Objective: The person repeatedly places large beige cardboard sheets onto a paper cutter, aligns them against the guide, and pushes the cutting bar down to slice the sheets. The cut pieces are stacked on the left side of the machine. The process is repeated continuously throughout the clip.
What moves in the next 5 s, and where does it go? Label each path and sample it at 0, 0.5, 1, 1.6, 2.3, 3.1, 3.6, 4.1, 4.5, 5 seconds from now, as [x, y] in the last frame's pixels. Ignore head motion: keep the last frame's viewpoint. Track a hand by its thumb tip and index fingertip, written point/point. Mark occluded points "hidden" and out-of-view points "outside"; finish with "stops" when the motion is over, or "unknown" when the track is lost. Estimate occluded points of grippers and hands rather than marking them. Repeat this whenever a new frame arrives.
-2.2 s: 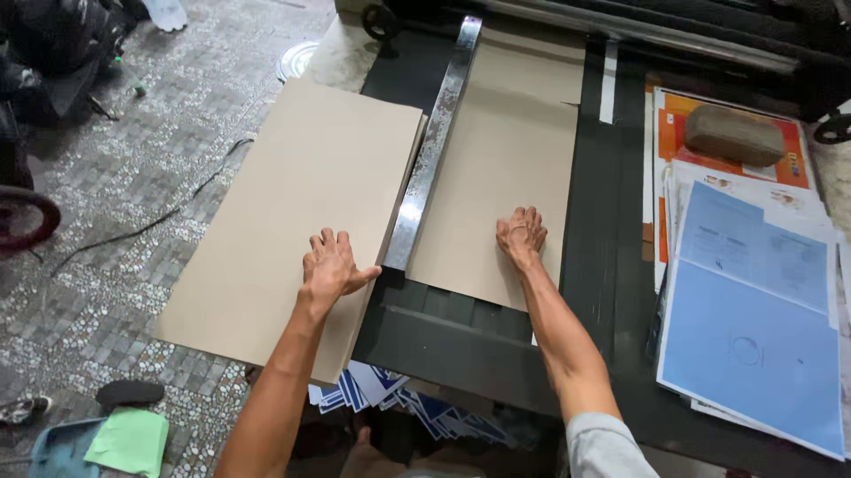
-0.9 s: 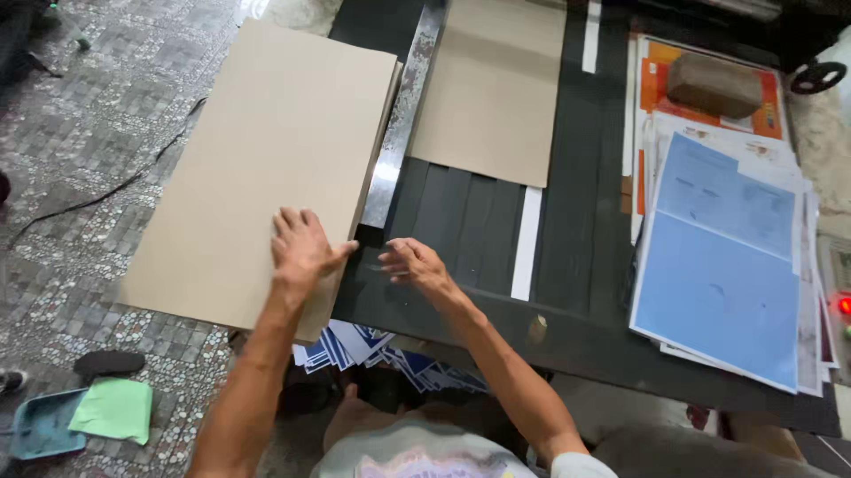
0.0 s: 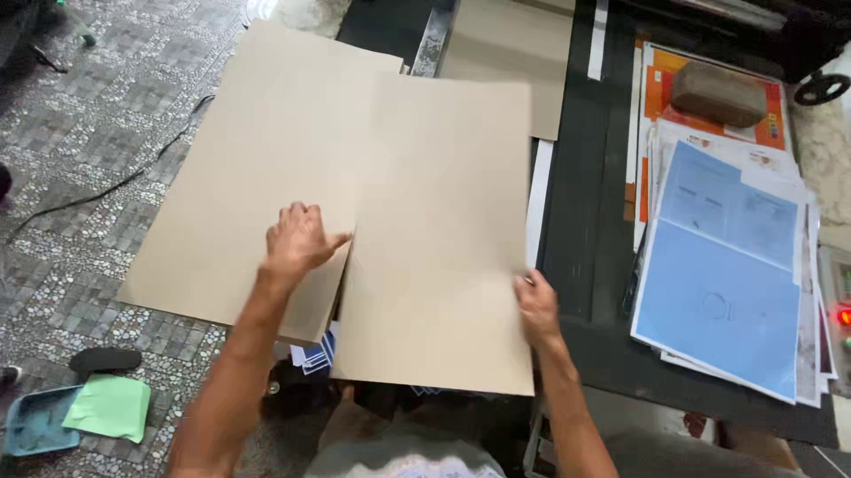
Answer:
beige cardboard sheet: [441, 226] [465, 223] [475, 186] [481, 149] [481, 117] [519, 73] [519, 73] [519, 73] hidden hidden
beige cardboard sheet: [266, 175] [266, 175] [266, 175] [266, 175] [266, 189] [454, 245] [459, 282] [469, 241] [472, 205] [480, 180]
right hand: [518, 280]/[516, 268] [532, 280]/[529, 272] [534, 234]/[541, 226] [486, 205]/[503, 187] [458, 168]/[485, 157] [522, 285]/[522, 282] [519, 326]/[517, 318] [526, 288]/[532, 277] [530, 257]/[540, 243] [521, 220]/[544, 209]

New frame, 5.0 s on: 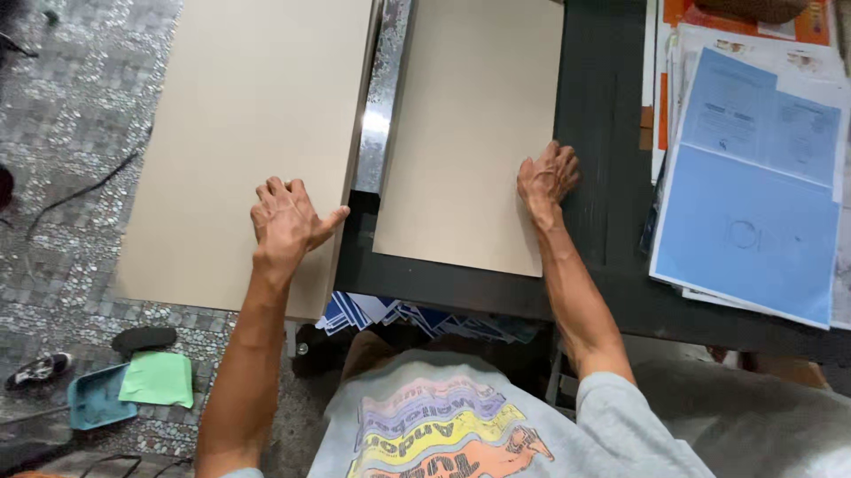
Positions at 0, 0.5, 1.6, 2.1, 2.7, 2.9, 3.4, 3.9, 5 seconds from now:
beige cardboard sheet: [476, 122] [484, 78] outside outside outside outside outside outside hidden
beige cardboard sheet: [253, 135] [253, 135] [253, 135] [341, 144] [460, 224] [467, 215] [480, 164] [485, 123] [483, 43]
left hand: [348, 206]/[293, 191] [351, 207]/[293, 187] [343, 200]/[295, 193] [445, 215]/[440, 214] [362, 153]/[312, 121] [361, 150]/[312, 120] [359, 151]/[316, 125] [358, 150]/[315, 125] [358, 155]/[320, 134]
right hand: [528, 162]/[553, 146] [439, 183]/[474, 156] [446, 93]/[487, 71] [440, 179]/[435, 156] [530, 272]/[532, 256] [530, 264]/[532, 248] [538, 204]/[550, 189] [515, 175]/[538, 148] [440, 161]/[475, 136]

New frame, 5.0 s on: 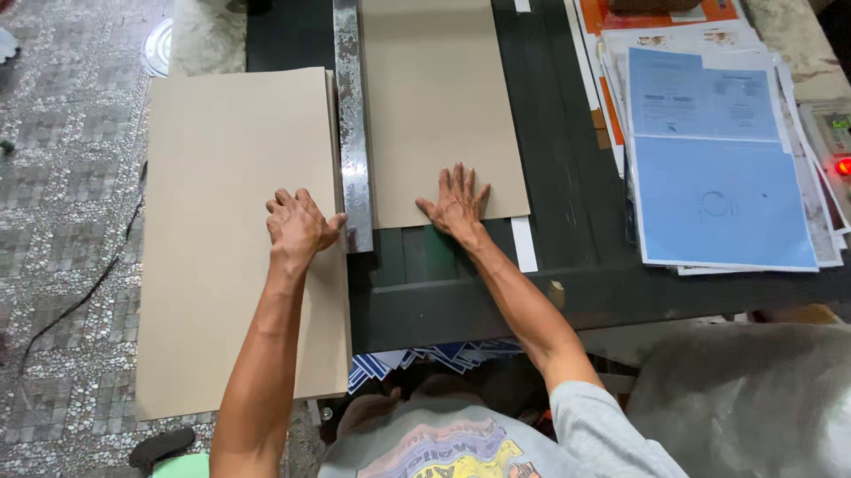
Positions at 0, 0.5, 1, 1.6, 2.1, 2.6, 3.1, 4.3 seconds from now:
beige cardboard sheet: [436, 100] [442, 80] [393, 48] stops
beige cardboard sheet: [242, 232] [242, 232] [240, 239] [231, 246] [214, 241] [178, 231] [222, 245] [229, 240]
beige cardboard sheet: hidden hidden hidden hidden [269, 292] [382, 195] [437, 177] [419, 76]
left hand: [344, 218]/[303, 207] [336, 211]/[312, 211] [330, 206]/[328, 218] [323, 233]/[296, 229] [306, 235]/[278, 230] [211, 234]/[209, 232] [319, 242]/[308, 244] [332, 238]/[316, 244]
right hand: [420, 203]/[446, 172] [406, 170]/[439, 146] [344, 250]/[344, 236] [307, 259]/[312, 245] [289, 247]/[289, 241] [471, 208]/[469, 195] [517, 195]/[515, 184] [439, 169]/[468, 140]

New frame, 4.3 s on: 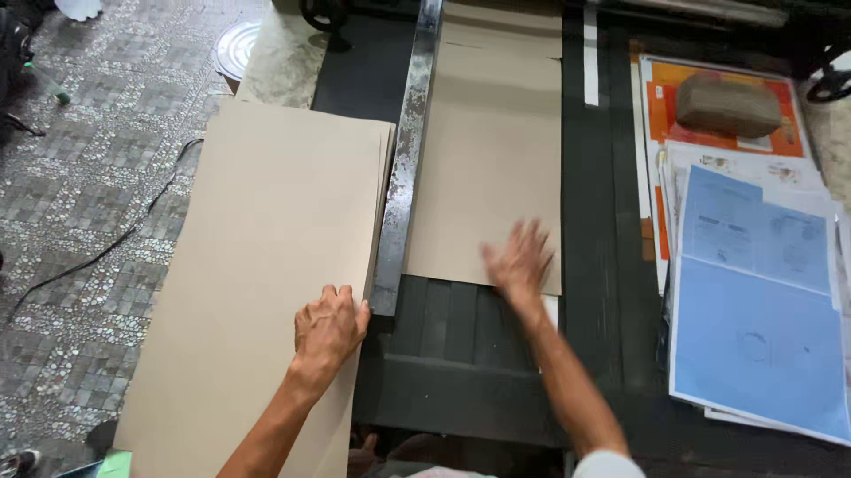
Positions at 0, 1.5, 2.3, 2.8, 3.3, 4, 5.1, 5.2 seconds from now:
beige cardboard sheet: [263, 285] [492, 318] [478, 271] [478, 236] [462, 202] [458, 157] [401, 79] [401, 79]
beige cardboard sheet: [488, 159] [462, 63] [462, 63] [462, 63] [462, 63] [462, 63] hidden hidden
beige cardboard sheet: hidden [256, 275] [256, 275] [256, 275] [256, 275] [256, 275] [233, 282] [251, 287]
left hand: [365, 303]/[346, 305] [373, 298]/[333, 269] [364, 302]/[330, 279] [362, 305]/[330, 277] [364, 302]/[332, 271] [365, 302]/[334, 273] [370, 278]/[368, 281] [401, 287]/[397, 290]
right hand: [484, 248]/[519, 225] [562, 381]/[561, 365] [548, 329]/[551, 319] [543, 286]/[565, 273] [472, 278]/[509, 254] [455, 243]/[495, 223] [392, 314]/[382, 287] [378, 342]/[375, 310]

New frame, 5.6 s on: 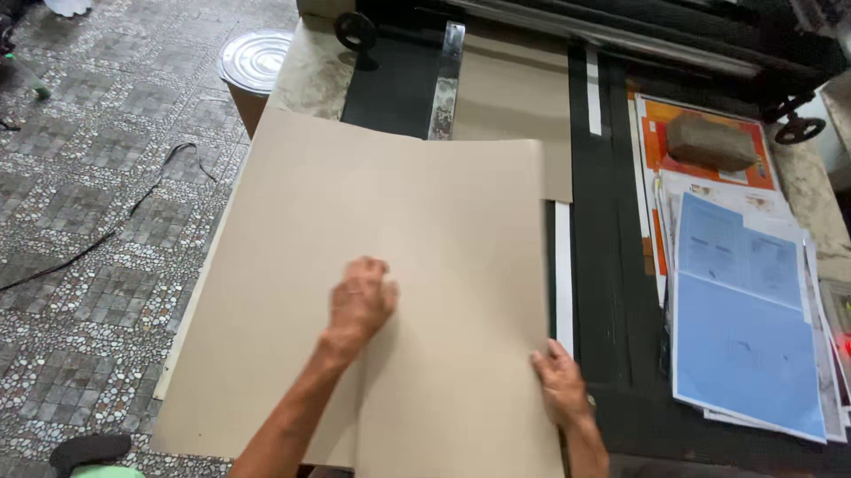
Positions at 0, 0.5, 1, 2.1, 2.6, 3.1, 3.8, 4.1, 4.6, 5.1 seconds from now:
beige cardboard sheet: [459, 305] [505, 312] [507, 260] [512, 199] [551, 124] stops
beige cardboard sheet: [286, 279] [286, 279] [286, 279] [286, 279] [311, 308] [502, 325] [506, 351] [507, 324] [508, 284] [518, 261]
left hand: [391, 283]/[386, 273] [412, 332]/[363, 295] [404, 334]/[366, 299] [394, 333]/[365, 318] [400, 322]/[406, 340] [397, 320]/[363, 298] [402, 328]/[370, 308] stops
right hand: [534, 354]/[550, 337] [566, 373]/[561, 365] [564, 309]/[564, 303] [491, 259]/[519, 235] [468, 264]/[461, 269] [567, 354]/[565, 352] [563, 371]/[563, 364] [560, 347]/[562, 345] [557, 304]/[566, 298] [532, 270]/[541, 261]

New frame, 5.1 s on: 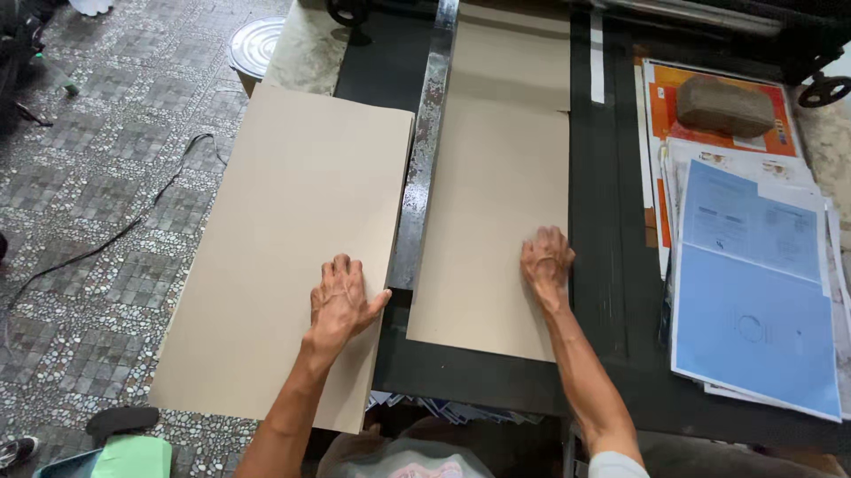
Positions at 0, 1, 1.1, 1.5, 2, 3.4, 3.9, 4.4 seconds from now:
beige cardboard sheet: [499, 223] [516, 143] stops
beige cardboard sheet: [295, 246] [487, 299] [514, 323] [509, 353] [495, 352] [502, 259] [498, 225] [501, 194]
left hand: [387, 295]/[359, 278] [219, 321]/[194, 343] [176, 364]/[150, 370] [161, 387]/[152, 388] [117, 380]/[137, 377] [377, 370]/[336, 337] [372, 372]/[336, 355] [371, 373]/[337, 362]
right hand: [527, 241]/[537, 232] [560, 329]/[555, 323] [585, 355]/[578, 345] [588, 381]/[580, 375] [569, 374]/[564, 373] [552, 271]/[572, 263] [480, 250]/[512, 231] [482, 217]/[511, 205]

